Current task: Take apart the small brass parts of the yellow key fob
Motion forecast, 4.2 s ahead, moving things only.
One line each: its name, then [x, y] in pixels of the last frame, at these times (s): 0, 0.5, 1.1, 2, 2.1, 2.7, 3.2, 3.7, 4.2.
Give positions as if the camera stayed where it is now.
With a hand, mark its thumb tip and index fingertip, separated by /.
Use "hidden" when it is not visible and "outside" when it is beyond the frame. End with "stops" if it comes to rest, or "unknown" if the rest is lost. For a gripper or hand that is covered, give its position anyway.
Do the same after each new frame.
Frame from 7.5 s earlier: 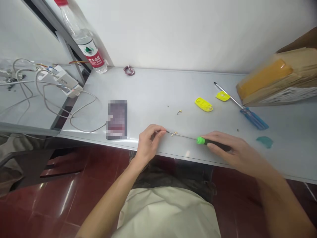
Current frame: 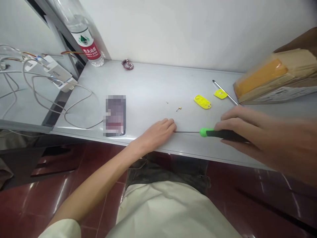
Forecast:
green and black screwdriver: hidden hidden [217, 124] [208, 121] stops
small brass part: hidden hidden [174, 127] [176, 133] [177, 134] [178, 136] [177, 139] [178, 135] hidden
left hand: [172, 132]/[173, 132] [172, 132]/[174, 134] [173, 126]/[174, 125] [174, 134]/[178, 126] [174, 135]/[179, 127] [176, 137]/[180, 128] [168, 137]/[180, 136] [176, 138]/[178, 128] [174, 131]/[177, 129]

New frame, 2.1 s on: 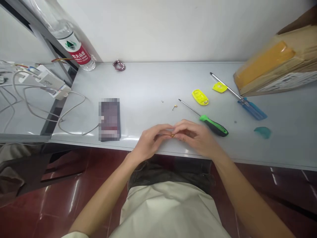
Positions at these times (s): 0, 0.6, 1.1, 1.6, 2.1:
left hand: [169, 137]/[174, 128] [171, 138]/[175, 129] [163, 139]/[174, 138] [172, 140]/[174, 128] [170, 131]/[173, 130]
right hand: [176, 136]/[173, 135] [176, 138]/[173, 138] [173, 140]/[174, 142] [176, 135]/[175, 138] [207, 119]/[208, 117]

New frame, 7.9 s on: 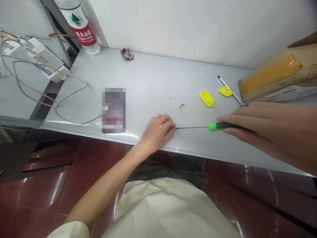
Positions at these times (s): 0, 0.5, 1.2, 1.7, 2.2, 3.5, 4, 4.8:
green and black screwdriver: hidden hidden [223, 124] [216, 130] [218, 121] stops
small brass part: hidden hidden [174, 127] [174, 127] [174, 127] [189, 126] [179, 128] [174, 126]
tiny silver screw: hidden hidden [183, 115] [179, 117] [176, 121] stops
left hand: [174, 128]/[174, 129] [174, 129]/[174, 128] [166, 130]/[168, 127] [179, 119]/[181, 118] [173, 128]/[174, 122] [162, 129]/[161, 132] [174, 127]/[175, 127] [174, 127]/[176, 126]

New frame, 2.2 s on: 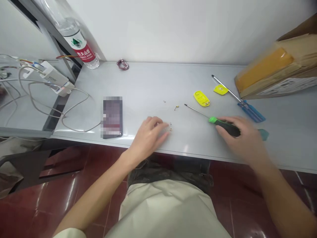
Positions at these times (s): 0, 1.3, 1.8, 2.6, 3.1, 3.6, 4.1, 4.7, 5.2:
small brass part: [170, 130] [184, 128] [175, 130] [170, 128] stops
left hand: [167, 131]/[169, 124] [158, 132]/[158, 135] [168, 130]/[170, 129] [169, 129]/[171, 128] [168, 130]/[172, 130] [166, 147]/[167, 132] [170, 152]/[169, 134] [169, 153]/[170, 134] [170, 151]/[168, 132]
right hand: [218, 126]/[218, 119] [183, 130]/[178, 127] [177, 132]/[174, 131] [175, 131]/[172, 130] stops

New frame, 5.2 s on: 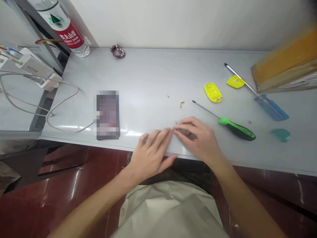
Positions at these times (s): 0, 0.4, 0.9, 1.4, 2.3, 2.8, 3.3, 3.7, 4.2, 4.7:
right hand: [178, 131]/[175, 129] [178, 132]/[175, 129] [178, 132]/[176, 129] [179, 132]/[176, 129] [179, 132]/[176, 129] [179, 132]/[175, 129] [179, 132]/[175, 129] [184, 123]/[180, 120] [178, 130]/[175, 125] [177, 132]/[174, 128]

